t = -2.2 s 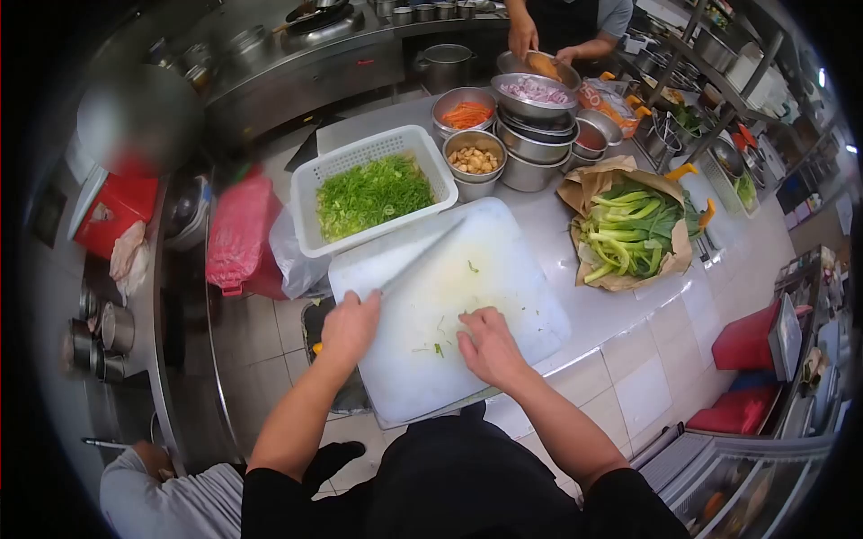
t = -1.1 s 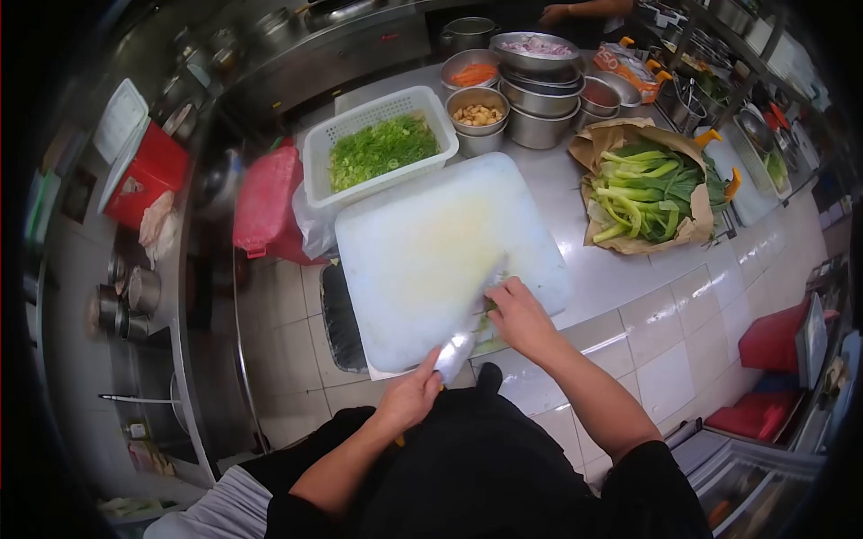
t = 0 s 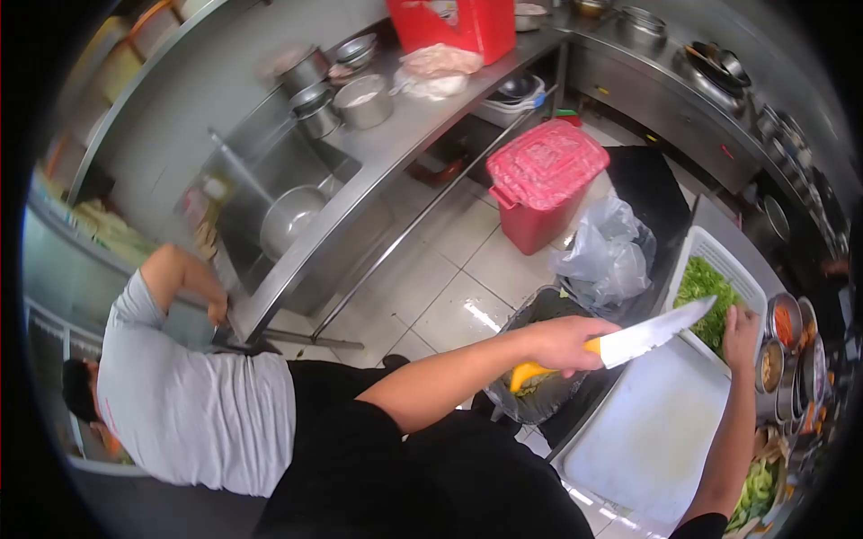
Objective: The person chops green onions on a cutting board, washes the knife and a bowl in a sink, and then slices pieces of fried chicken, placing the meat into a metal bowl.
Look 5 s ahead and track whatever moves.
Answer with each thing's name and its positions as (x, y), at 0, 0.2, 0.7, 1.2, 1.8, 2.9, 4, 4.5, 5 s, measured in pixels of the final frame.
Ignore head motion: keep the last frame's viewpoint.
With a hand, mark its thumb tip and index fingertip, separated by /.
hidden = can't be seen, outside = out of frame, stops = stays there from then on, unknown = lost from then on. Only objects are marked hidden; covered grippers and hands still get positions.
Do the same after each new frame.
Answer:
yellow-handled chef's knife: (623, 345) (531, 293) (299, 214) (259, 205) (273, 162) (286, 155) (282, 162) (288, 196) (303, 220)
curved chrome faucet spout: (221, 144) (221, 144) (221, 144) (221, 144) (225, 119) (223, 126) (223, 126) (217, 123) (217, 145)
left hand: (598, 366)/(619, 339) (517, 319)/(522, 303) (303, 227)/(306, 228) (258, 204)/(263, 209) (274, 157)/(278, 164) (293, 144)/(292, 150) (293, 155)/(290, 159) (283, 202)/(291, 204) (305, 207)/(309, 214)
right hand: (730, 312)/(736, 305) (740, 303)/(740, 310) (609, 139)/(613, 149) (275, 121)/(275, 117) (231, 121)/(237, 120) (305, 161)/(292, 172) (309, 171)/(303, 173) (224, 119)/(235, 116) (259, 194)/(259, 176)

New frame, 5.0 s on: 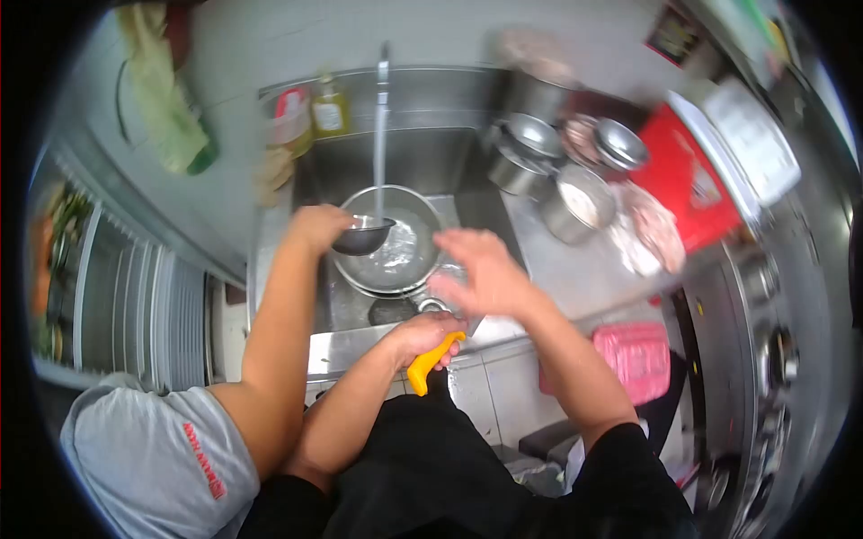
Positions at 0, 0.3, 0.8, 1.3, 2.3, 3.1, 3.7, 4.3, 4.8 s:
yellow-handled chef's knife: (449, 337) (512, 377) (522, 465) outside outside outside outside outside outside
left hand: (463, 326)/(460, 334) (506, 393)/(502, 390) (490, 480)/(497, 468) outside outside outside outside outside outside
right hand: (432, 286)/(438, 236) (564, 398)/(587, 373) outside outside unknown

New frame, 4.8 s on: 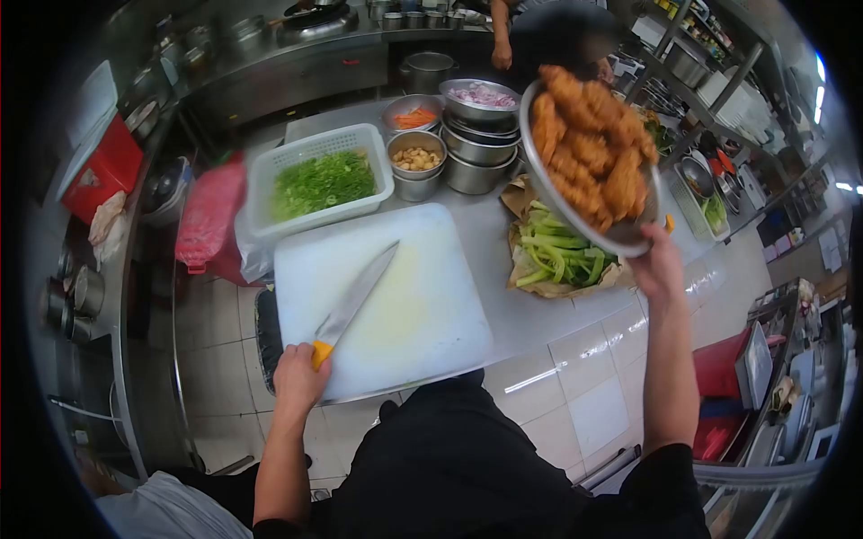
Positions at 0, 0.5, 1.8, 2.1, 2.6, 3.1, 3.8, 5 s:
yellow-handled chef's knife: (344, 313) (321, 328) (254, 325) (267, 345) (301, 321) (313, 331) (309, 348) (284, 338)
metal colander bowl of fried chicken: (589, 162) (464, 266) (454, 266) stops
fried chicken piece: hidden hidden (319, 320) (316, 323) (319, 318) (322, 318) (325, 321) (323, 302)
left hand: (325, 363)/(311, 353) (304, 374)/(291, 365) (237, 367)/(233, 357) (240, 384)/(236, 372) (279, 354)/(270, 346) (292, 365)/(283, 358) (286, 381)/(276, 372) (272, 367)/(270, 364)
right hand: (644, 222)/(634, 215) (510, 307)/(507, 300) (340, 350)/(335, 330) (325, 348)/(335, 322) (323, 343)/(338, 316) (332, 349)/(341, 327) (350, 357)/(356, 346) (323, 329)/(315, 288)

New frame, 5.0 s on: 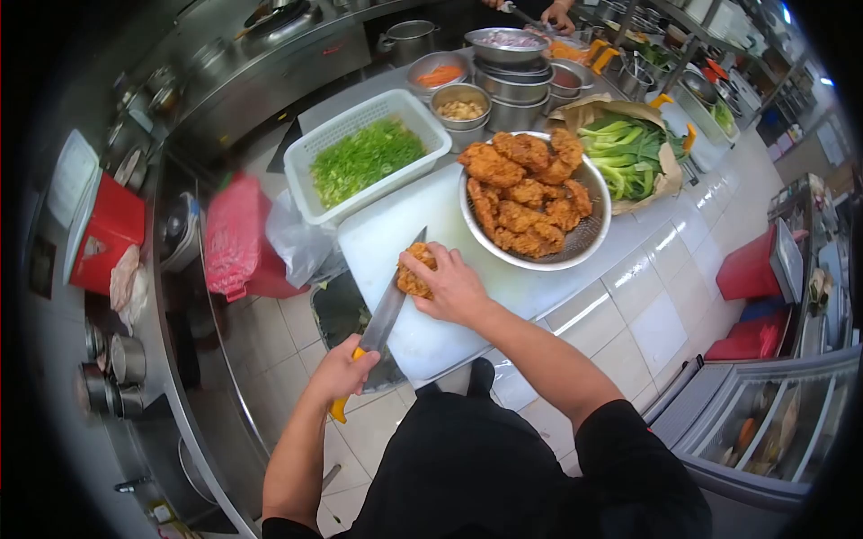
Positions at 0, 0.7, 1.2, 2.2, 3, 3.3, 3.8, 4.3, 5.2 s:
yellow-handled chef's knife: (382, 321) (446, 253) (415, 347) (371, 317) (399, 327) (370, 312) (378, 331) (435, 273) (354, 307)
fried chicken piece: (565, 151) (565, 151) (574, 136) (414, 286) (418, 289) (416, 286) (405, 271) hidden hidden
fried chicken piece: hidden hidden hidden hidden hidden hidden (524, 149) (524, 149) (426, 242)
left hand: (378, 355)/(372, 354) (424, 308)/(407, 291) (397, 381)/(389, 384) (360, 370)/(348, 370) (384, 372)/(371, 370) (356, 364)/(342, 361) (379, 370)/(371, 374) (421, 330)/(402, 316) (351, 342)/(342, 342)
right hand: (420, 298)/(404, 257) (555, 211)/(561, 167) (581, 142)/(584, 133) (435, 291)/(425, 273) (433, 295)/(435, 287) (444, 308)/(421, 271) (411, 300)/(397, 264) (552, 202)/(556, 161) (428, 231)/(433, 205)

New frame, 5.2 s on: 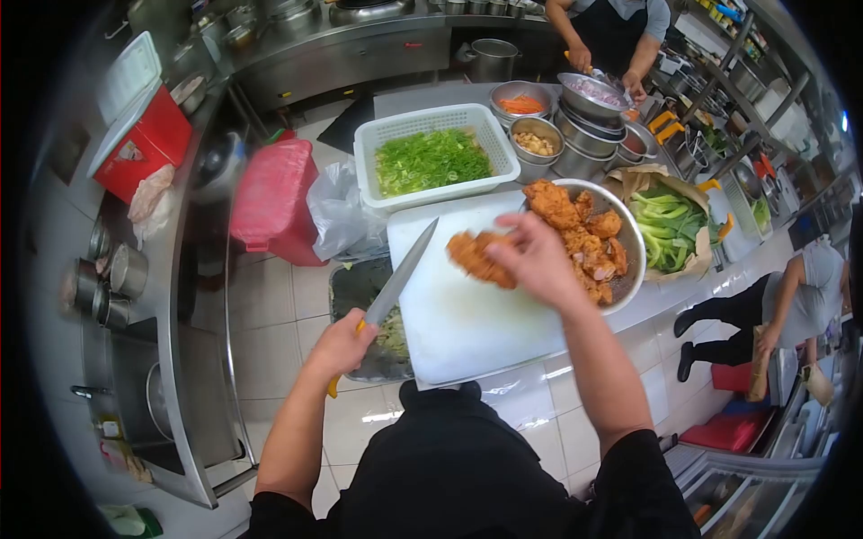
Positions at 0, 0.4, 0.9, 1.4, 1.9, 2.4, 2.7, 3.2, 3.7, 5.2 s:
yellow-handled chef's knife: (388, 296) (410, 317) (436, 293) (448, 298) (453, 322) (405, 310) (422, 319) (544, 276) (425, 339) (429, 325)
fried chicken piece: (481, 257) (458, 284) (455, 280) (459, 287) (461, 289) (451, 285) (452, 269) hidden hidden hidden
small fried chicken piece: hidden hidden hidden hidden hidden hidden (589, 206) (587, 204) (584, 202) (465, 291)
left hand: (376, 329)/(365, 326) (379, 365)/(364, 361) (412, 329)/(399, 324) (423, 333)/(412, 328) (426, 355)/(413, 349) (389, 342)/(376, 338) (417, 351)/(409, 355) (518, 323)/(501, 313) (411, 385)/(397, 382) (400, 370)/(387, 369)
right hand: (489, 248)/(497, 225) (464, 294)/(467, 275) (462, 297)/(465, 279) (468, 307)/(477, 290) (476, 318)/(483, 305) (443, 313)/(439, 264) (450, 287)/(455, 246) (591, 260)/(618, 224) (590, 199)/(586, 191) (473, 303)/(474, 294)

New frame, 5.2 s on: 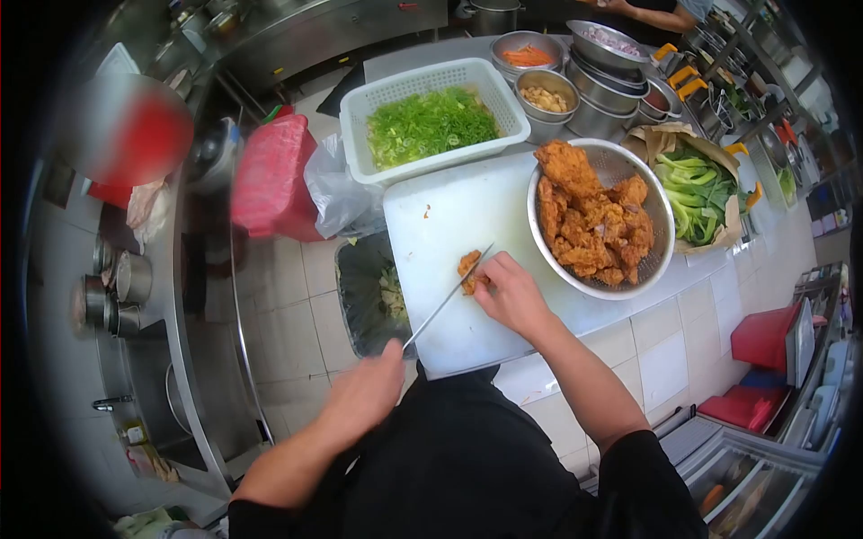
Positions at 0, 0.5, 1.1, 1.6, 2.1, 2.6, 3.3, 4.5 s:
yellow-handled chef's knife: (433, 314) (412, 326) (531, 256) (432, 344) (397, 285) (404, 293) (432, 280) (439, 320)
small fried chicken piece: (472, 272) (461, 270) (626, 177) hidden hidden hidden hidden hidden
fried chicken piece: hidden hidden hidden (630, 198) (598, 200) (458, 284) stops
left hand: (402, 366)/(389, 365) (398, 363)/(392, 364) (518, 304)/(495, 297) (412, 382)/(403, 379) (382, 321)/(372, 327) (389, 343)/(376, 339) (406, 323)/(394, 323) (400, 369)/(390, 364)
right hand: (482, 285)/(482, 275) (467, 289)/(461, 259) (626, 192)/(630, 164) (643, 204)/(631, 174) (615, 228)/(602, 199) (476, 291)/(477, 266) (477, 288)/(474, 266) (484, 301)/(485, 294)

